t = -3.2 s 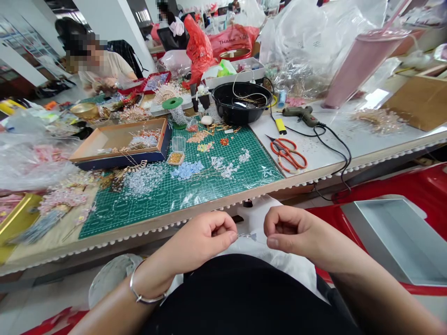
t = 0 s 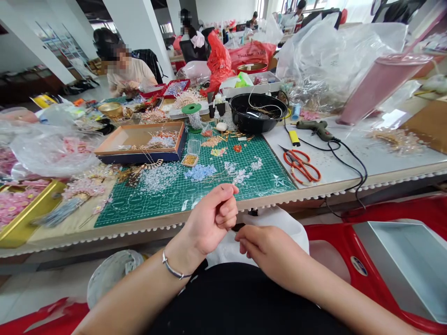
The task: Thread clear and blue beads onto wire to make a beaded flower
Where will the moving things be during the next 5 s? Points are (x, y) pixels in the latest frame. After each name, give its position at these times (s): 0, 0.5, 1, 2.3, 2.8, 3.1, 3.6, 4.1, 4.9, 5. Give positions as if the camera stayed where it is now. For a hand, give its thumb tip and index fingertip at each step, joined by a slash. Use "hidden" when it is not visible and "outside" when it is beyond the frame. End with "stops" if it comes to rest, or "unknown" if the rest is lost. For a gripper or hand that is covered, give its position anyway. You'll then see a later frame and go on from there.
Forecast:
thin wire with flower beads: (233, 221) (230, 200) (229, 200) hidden hidden (284, 213) (279, 224) (282, 224) (276, 222) (278, 223)
small clear bead: hidden hidden hidden hidden (276, 157) (279, 204) (273, 219) (277, 219) hidden hidden
left hand: (232, 190)/(235, 193) (228, 204)/(229, 210) (231, 209)/(231, 216) (260, 161)/(257, 157) (276, 157)/(272, 159) (277, 203)/(277, 201) (275, 216)/(270, 213) (278, 217)/(274, 215) (268, 221)/(280, 221) (269, 221)/(279, 222)
right hand: (248, 242)/(238, 249) (305, 231)/(293, 229) unknown

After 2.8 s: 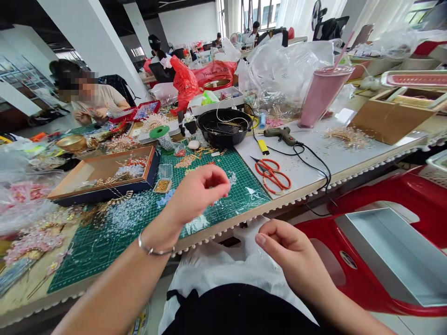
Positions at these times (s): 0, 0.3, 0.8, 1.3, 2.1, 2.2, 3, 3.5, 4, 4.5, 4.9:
thin wire with flower beads: hidden (240, 252) (231, 272) (234, 271) (233, 264) (236, 264) (248, 243) (242, 247) (226, 267) (215, 278) (206, 285)
small clear bead: (230, 185) (232, 245) (225, 267) (228, 267) hidden hidden hidden hidden hidden hidden hidden
small clear bead: hidden hidden hidden hidden hidden hidden hidden hidden (218, 261) (205, 275) (203, 285)
left hand: (229, 186)/(227, 187) (230, 244)/(230, 240) (225, 264)/(223, 259) (228, 265)/(226, 260) (224, 265)/(234, 265) (226, 265)/(234, 266) (232, 180)/(230, 176) (222, 166)/(221, 170) (218, 265)/(215, 257) (205, 275)/(200, 262) (202, 285)/(207, 282)
right hand: (257, 237)/(262, 248) (252, 257)/(256, 272) (243, 279)/(239, 302) (247, 277)/(244, 300) (234, 264)/(237, 270) (238, 264)/(243, 273) (254, 246)/(262, 258) (248, 250)/(256, 261) (238, 275)/(238, 292) (227, 286)/(227, 309) (214, 287)/(215, 302)

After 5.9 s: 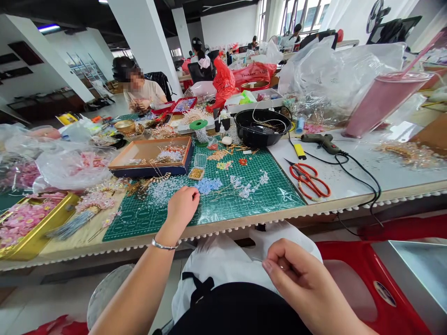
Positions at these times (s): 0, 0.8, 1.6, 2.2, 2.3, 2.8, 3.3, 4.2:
thin wire with flower beads: (258, 262) (265, 250) (265, 261) hidden hidden hidden (258, 249) (295, 282)
blue flower-shaped bead: hidden (232, 215) (257, 254) hidden hidden hidden hidden (299, 284)
left hand: (198, 195)/(199, 197) (224, 214)/(225, 210) (259, 263)/(259, 252) (247, 259)/(264, 263) (248, 259)/(265, 259) (246, 252)/(262, 255) (246, 253)/(262, 257) (202, 173)/(200, 167)
right hand: (267, 262)/(273, 277) (275, 258)/(281, 275) (274, 265)/(278, 285) (255, 256)/(260, 268) (259, 253)/(258, 262) (259, 249)/(259, 255) (261, 248)/(265, 259) (273, 273)/(280, 290)

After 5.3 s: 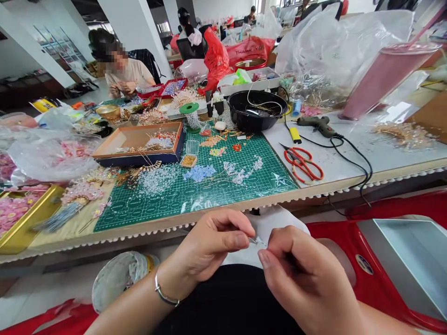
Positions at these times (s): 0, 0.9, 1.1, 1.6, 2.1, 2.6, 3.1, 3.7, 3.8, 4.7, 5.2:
thin wire with flower beads: (260, 244) (254, 238) (258, 232) (263, 265) (232, 288) (257, 270) (245, 243) (235, 249) (236, 250) (237, 256) (237, 260)
blue flower-shaped bead: hidden hidden hidden hidden hidden hidden (249, 247) (251, 245) (253, 247) (252, 257) (253, 260)
left hand: (252, 241)/(250, 236) (248, 238)/(254, 241) (248, 226)/(254, 232) (268, 269)/(270, 265) (273, 324)/(268, 263) (261, 273)/(267, 269) (254, 253)/(255, 248) (259, 253)/(259, 247) (259, 255)/(260, 249) (260, 268)/(259, 258) (260, 271)/(260, 261)
right hand: (268, 249)/(278, 271) (263, 232)/(256, 248) (263, 244)/(266, 257) (303, 239)/(300, 274) (323, 291)/(317, 316) (348, 254)/(344, 287) (316, 229)/(307, 220) (309, 266)/(305, 277) (297, 268)/(298, 279) (276, 278)/(284, 295) (279, 276)/(286, 294)

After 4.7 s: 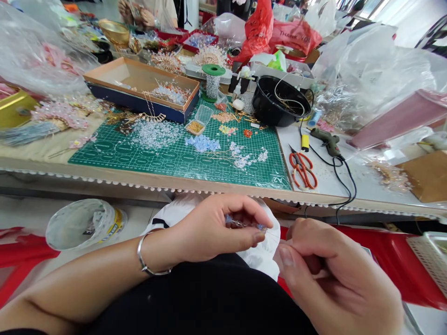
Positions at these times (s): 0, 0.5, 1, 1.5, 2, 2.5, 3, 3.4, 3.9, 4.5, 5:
thin wire with flower beads: (243, 223) (242, 227) (241, 227) (243, 229) (250, 229) (252, 228) (253, 228) (256, 230) (256, 228) (254, 229) (253, 233)
blue flower-shaped bead: (261, 227) (259, 231) (258, 231) (258, 233) (265, 235) (268, 239) (273, 242) (276, 244) (274, 242) (270, 241) (265, 241)
left hand: (268, 238)/(269, 230) (266, 241)/(267, 233) (265, 242)/(265, 234) (261, 241)/(266, 235) (263, 240)/(265, 233) (266, 238)/(265, 240) (270, 242)/(266, 239) (272, 241)/(270, 242) (270, 241)/(270, 243) (269, 241)/(267, 240) (262, 242)/(262, 246)
right hand: (282, 250)/(291, 265) (284, 250)/(292, 265) (283, 251)/(292, 269) (276, 238)/(277, 252) (274, 240)/(274, 250) (271, 238)/(270, 242) (277, 251)/(280, 253) (276, 253)/(275, 271) (281, 251)/(283, 255) (274, 246)/(277, 254) (272, 246)/(273, 255)

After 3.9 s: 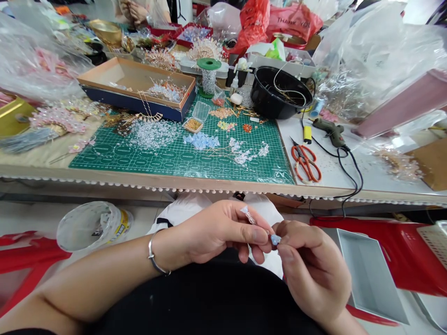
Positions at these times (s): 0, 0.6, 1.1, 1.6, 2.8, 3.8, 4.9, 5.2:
thin wire with flower beads: (256, 226) (255, 227) (254, 230) (251, 229) (246, 223) (247, 218) (248, 228) (249, 230)
blue flower-shaped bead: (275, 240) (271, 239) (267, 238) (262, 234) (260, 226) (256, 223) (257, 229) (257, 231)
left hand: (271, 239)/(272, 241) (270, 239)/(268, 238) (263, 240)/(264, 244) (266, 233)/(255, 239) (255, 223)/(251, 230) (253, 216)/(249, 222) (256, 234)/(247, 241) (256, 236)/(249, 243)
right hand: (284, 249)/(285, 253) (276, 243)/(279, 252) (275, 243)/(275, 253) (271, 238)/(267, 241) (281, 231)/(277, 236) (262, 222)/(262, 233) (265, 225)/(258, 225) (267, 224)/(265, 233)

